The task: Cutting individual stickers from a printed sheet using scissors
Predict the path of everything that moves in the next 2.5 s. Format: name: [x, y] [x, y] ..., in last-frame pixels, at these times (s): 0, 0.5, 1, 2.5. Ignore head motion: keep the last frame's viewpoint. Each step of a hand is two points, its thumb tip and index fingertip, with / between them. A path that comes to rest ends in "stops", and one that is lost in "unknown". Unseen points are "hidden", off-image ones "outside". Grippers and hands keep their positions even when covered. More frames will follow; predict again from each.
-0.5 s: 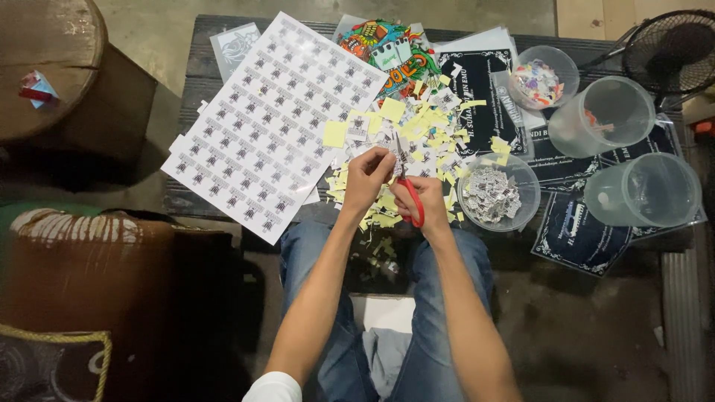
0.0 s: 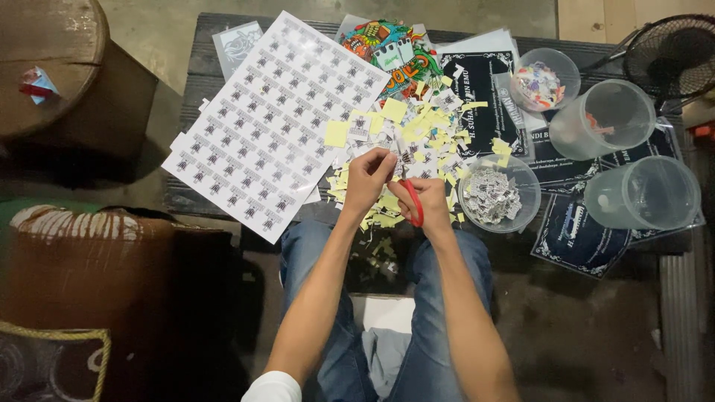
red-handled scissors: [407, 183] [438, 170] [411, 184] [408, 184]
left hand: [395, 155]/[398, 163] [410, 169]/[409, 173] [392, 154]/[396, 155] [393, 153]/[396, 162]
right hand: [388, 184]/[403, 202] [411, 168]/[419, 165] [393, 195]/[395, 181] [394, 186]/[411, 204]

